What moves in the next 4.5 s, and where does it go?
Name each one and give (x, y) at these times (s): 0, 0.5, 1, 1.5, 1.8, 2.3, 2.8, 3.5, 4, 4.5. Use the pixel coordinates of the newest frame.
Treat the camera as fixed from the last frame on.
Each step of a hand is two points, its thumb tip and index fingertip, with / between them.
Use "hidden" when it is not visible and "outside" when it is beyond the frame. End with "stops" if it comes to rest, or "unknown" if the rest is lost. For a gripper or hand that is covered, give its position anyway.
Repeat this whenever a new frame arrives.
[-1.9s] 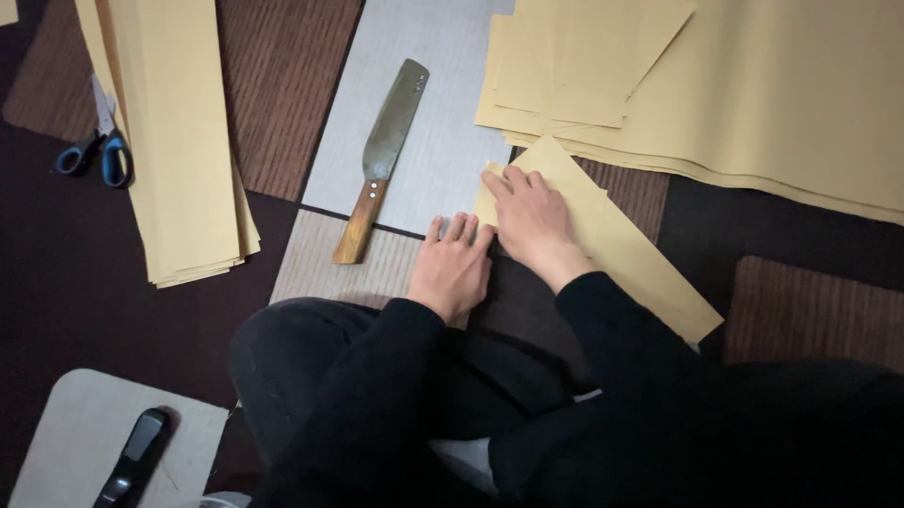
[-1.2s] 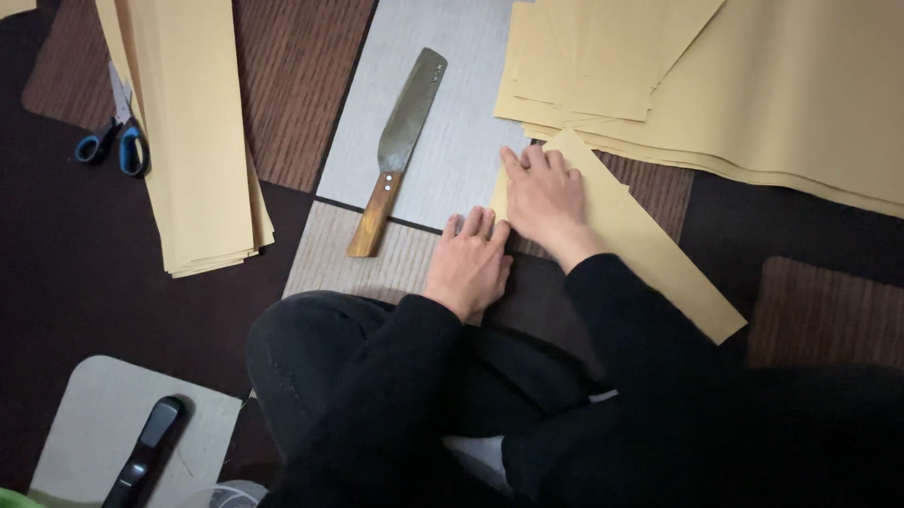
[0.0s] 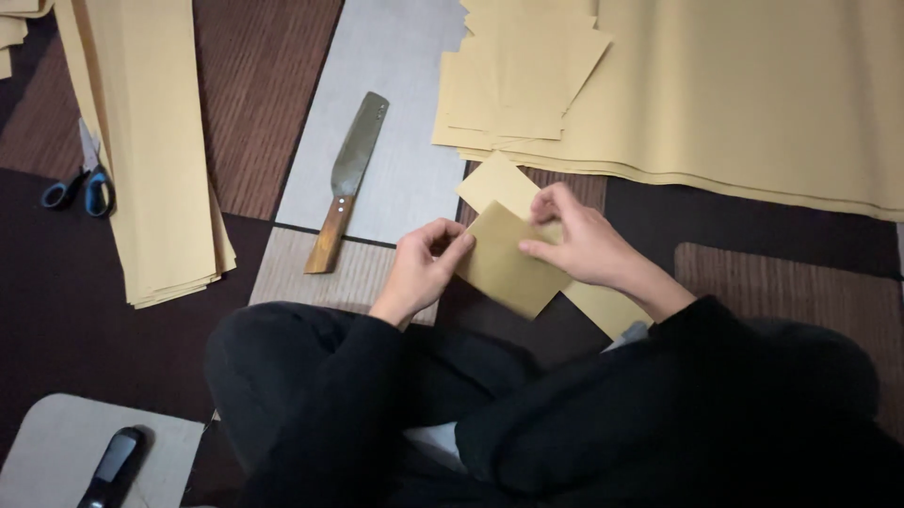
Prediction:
knife with wooden handle: (346, 181) (346, 181) (346, 181) (346, 181) (348, 181) (376, 157) (417, 188) (430, 198) (450, 199) (443, 198)
small folded yellow paper: (514, 260) (524, 261) (520, 257) (517, 238) (521, 226) (552, 201) (602, 171) (565, 189) (535, 216) (546, 209)
left hand: (474, 237)/(473, 238) (463, 230)/(465, 240) (451, 220)/(454, 229) (391, 208)/(371, 184) (346, 222)/(332, 199) (377, 195)/(347, 190) (402, 229)/(381, 207) (417, 233)/(399, 209) (434, 237)/(417, 212) (425, 235)/(408, 208)
right hand: (523, 251)/(535, 209) (520, 249)/(518, 242) (520, 261)/(528, 264) (522, 250)/(531, 253) (530, 240)/(533, 246) (564, 214)/(560, 216) (605, 183)/(601, 184) (570, 205)/(570, 205) (537, 228)/(545, 236) (554, 227)/(560, 231)

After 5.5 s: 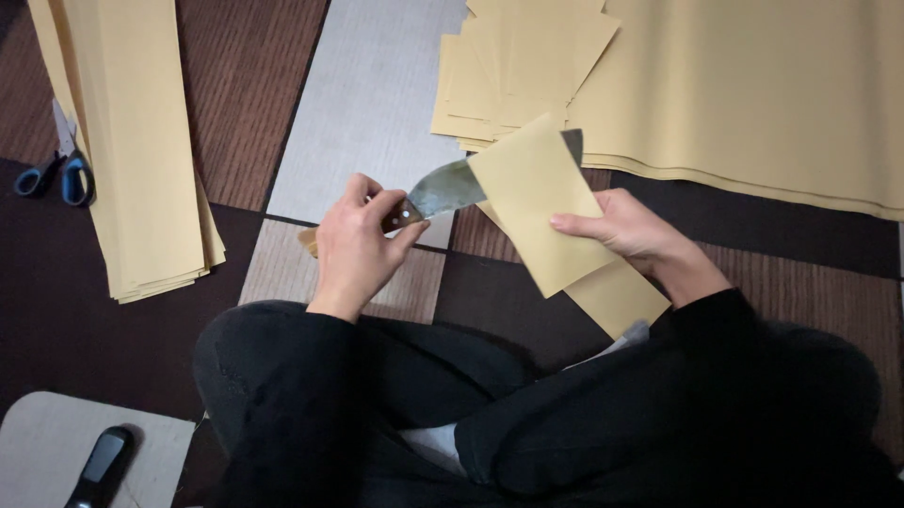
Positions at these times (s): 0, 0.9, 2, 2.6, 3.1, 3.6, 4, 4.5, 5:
small folded yellow paper: (545, 206) (544, 209) (552, 209) (535, 225) (541, 222) (538, 230) (536, 233) (531, 243) (535, 241)
right hand: (547, 223)/(557, 227) (548, 227)/(558, 229) (556, 226)/(567, 229) (542, 241)/(555, 245) (547, 239)/(559, 243) (547, 246)/(562, 248) (545, 250)/(559, 252) (535, 258)/(555, 262) (544, 256)/(563, 258)

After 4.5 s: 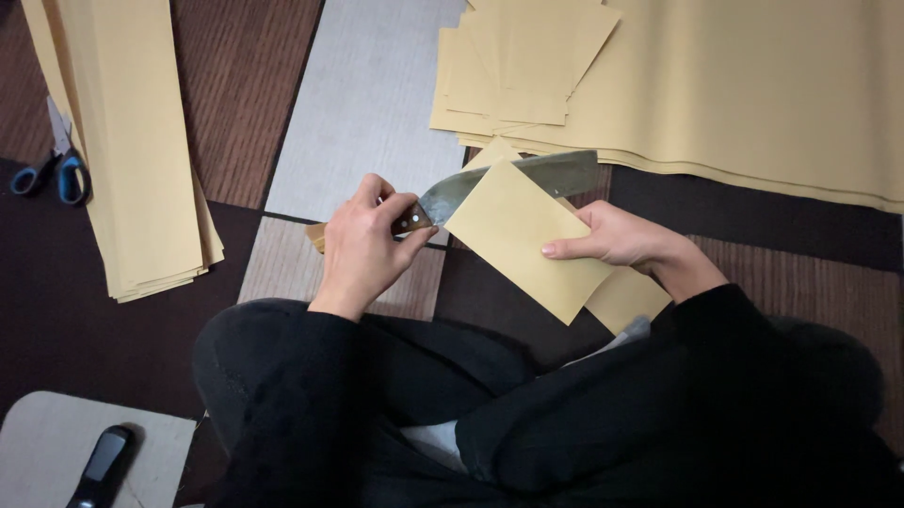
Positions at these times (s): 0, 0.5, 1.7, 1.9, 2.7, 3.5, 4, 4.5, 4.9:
knife with wooden handle: (449, 199) (434, 189) (317, 174) stops
small folded yellow paper: (531, 240) (537, 237) (537, 176) (514, 161) (531, 23) stops
long yellow paper strip: (613, 294) (613, 294) (613, 294) (613, 294) (613, 294) (561, 209) (469, 195) (492, 175) (505, 173)
left hand: (428, 231)/(414, 205) (416, 225)/(398, 202) (499, 228)/(496, 234) (478, 215)/(474, 216) (475, 219)/(465, 203) (470, 205)/(456, 207) (357, 171)/(359, 176) (430, 182)/(422, 144) (507, 243)/(518, 196)
right hand: (535, 254)/(556, 258) (545, 253)/(563, 254) (529, 195)/(523, 210) (506, 223)/(507, 224) (562, 129)/(592, 108) (541, 203)/(539, 193) (548, 231)/(554, 233) (541, 214)/(543, 219) (536, 209)/(537, 215)

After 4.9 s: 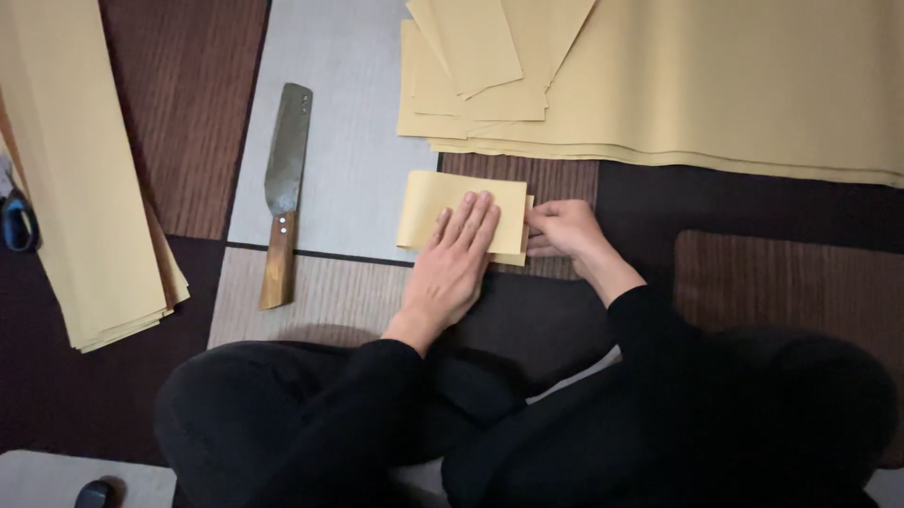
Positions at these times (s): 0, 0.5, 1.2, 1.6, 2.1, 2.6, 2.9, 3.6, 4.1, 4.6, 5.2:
long yellow paper strip: (463, 216) (464, 223) (483, 210) (481, 212) (480, 213) (481, 212) (482, 212) (484, 214) (497, 234) stops
left hand: (490, 255)/(498, 205) (513, 272)/(498, 219) (445, 225)/(441, 182) (441, 229)/(437, 188) (440, 226)/(437, 187) (441, 227)/(438, 188) (441, 226)/(438, 188) (444, 227)/(440, 190) (461, 244)/(458, 204) (462, 244)/(459, 204) (458, 280)/(455, 242)
right hand: (520, 212)/(523, 216) (513, 216)/(520, 219) (530, 210)/(534, 213) (530, 209)/(533, 215) (528, 210)/(532, 215) (528, 211)/(533, 216) (528, 210)/(533, 215) (530, 211)/(538, 214) (554, 211)/(569, 208) (467, 225)/(454, 199) (466, 227)/(454, 193)

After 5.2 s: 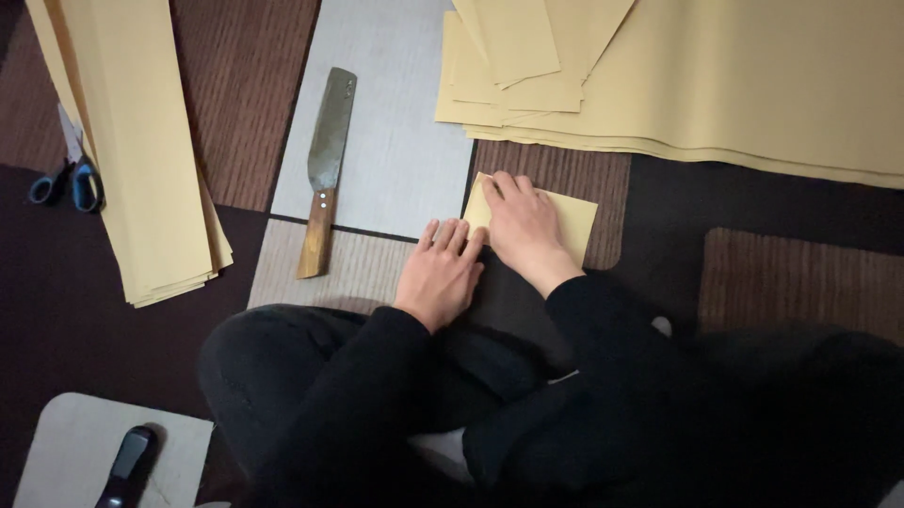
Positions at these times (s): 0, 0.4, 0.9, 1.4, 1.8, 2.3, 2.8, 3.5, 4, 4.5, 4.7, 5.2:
knife with wooden handle: (325, 172) (325, 172) (325, 172) (325, 172) (325, 172) (325, 172) (325, 172) (322, 173) (352, 155) (428, 184) (434, 191) (435, 195)
long yellow paper strip: (530, 220) (530, 221) (530, 220) (529, 215) (527, 229) (522, 252) (535, 256) (538, 238) (562, 211) (639, 178) stops
left hand: (482, 267)/(482, 229) (483, 274)/(480, 237) (482, 274)/(478, 236) (475, 275)/(479, 237) (476, 269)/(473, 238) (470, 240)/(448, 205) (477, 226)/(475, 226) (331, 217)/(306, 186) (367, 189)/(335, 185) (413, 222)/(382, 205) (419, 229)/(389, 209) (421, 232)/(394, 211)
right hand: (493, 216)/(484, 183) (491, 223)/(477, 192) (488, 209)/(477, 179) (486, 206)/(479, 174) (510, 227)/(527, 173) (515, 253)/(521, 240) (528, 270)/(546, 273) (537, 249)/(544, 249) (567, 218)/(566, 221) (645, 179)/(633, 185) (651, 173)/(639, 175) (645, 176)/(632, 178)

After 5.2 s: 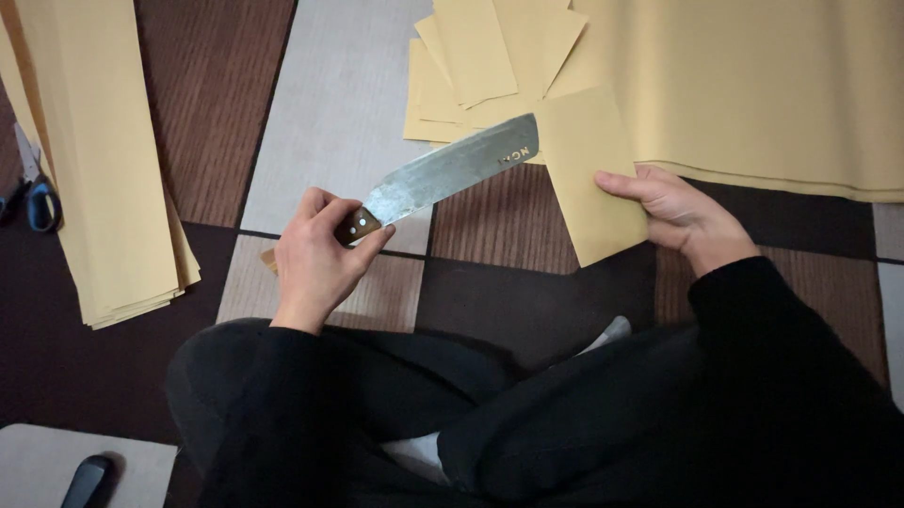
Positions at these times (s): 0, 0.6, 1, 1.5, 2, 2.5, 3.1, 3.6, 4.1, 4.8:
knife with wooden handle: (403, 195) (401, 192) (402, 194) (401, 193) (408, 198) (436, 207) (423, 205) (440, 209) (418, 206) (440, 214)
long yellow paper strip: (593, 176) (593, 173) (592, 174) (594, 173) (578, 182) (522, 219) (540, 211) (529, 219) (550, 212) (525, 231)
left hand: (390, 232)/(364, 213) (389, 231)/(361, 214) (392, 231)/(363, 214) (391, 231)/(363, 212) (399, 236)/(371, 216) (422, 242)/(401, 220) (412, 242)/(390, 218) (426, 245)/(405, 220) (404, 242)/(384, 217) (424, 246)/(406, 222)
right hand: (597, 178)/(585, 181) (597, 172)/(587, 178) (596, 175)/(586, 180) (598, 173)/(588, 179) (577, 182)/(575, 187) (522, 227)/(529, 232) (538, 220)/(545, 225) (523, 229)/(531, 232) (550, 220)/(558, 223) (522, 239)/(530, 241)

